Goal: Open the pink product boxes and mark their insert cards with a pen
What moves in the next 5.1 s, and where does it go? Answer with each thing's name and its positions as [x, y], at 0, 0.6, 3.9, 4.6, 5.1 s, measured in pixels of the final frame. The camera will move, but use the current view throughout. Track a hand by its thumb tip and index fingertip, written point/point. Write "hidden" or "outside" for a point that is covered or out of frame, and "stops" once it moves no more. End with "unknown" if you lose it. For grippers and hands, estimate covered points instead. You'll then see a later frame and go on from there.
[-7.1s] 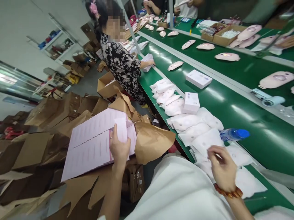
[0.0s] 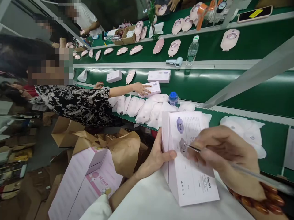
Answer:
pink product box: [189, 158] [199, 160] [184, 78] stops
pink product box: hidden hidden [131, 137] [151, 150] [153, 147]
slim silver pen: [239, 168] [238, 168] hidden [208, 131] [208, 131]
left hand: [176, 153]/[171, 129] [186, 168]/[176, 133] [139, 151]/[127, 133] [146, 161]/[160, 141] [156, 168]/[164, 143]
right hand: [201, 150]/[199, 151] [187, 151]/[201, 172] [134, 145]/[137, 125] [159, 134]/[160, 137] [161, 134]/[161, 137]

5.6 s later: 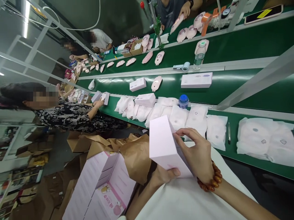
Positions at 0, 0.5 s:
pink product box: [168, 147] [163, 141]
left hand: [178, 175]/[179, 152] [157, 150]/[146, 133]
right hand: [176, 133]/[177, 138] [166, 150]/[170, 134]

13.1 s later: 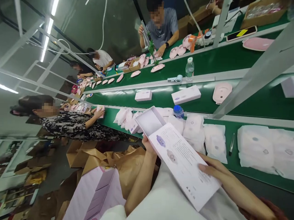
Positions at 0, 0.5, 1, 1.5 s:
pink product box: [179, 158] [181, 143] [184, 157] [196, 159]
slim silver pen: [232, 144] [232, 149] [233, 156] [235, 166]
right hand: [197, 159]/[187, 155] [235, 134]/[219, 136] unknown

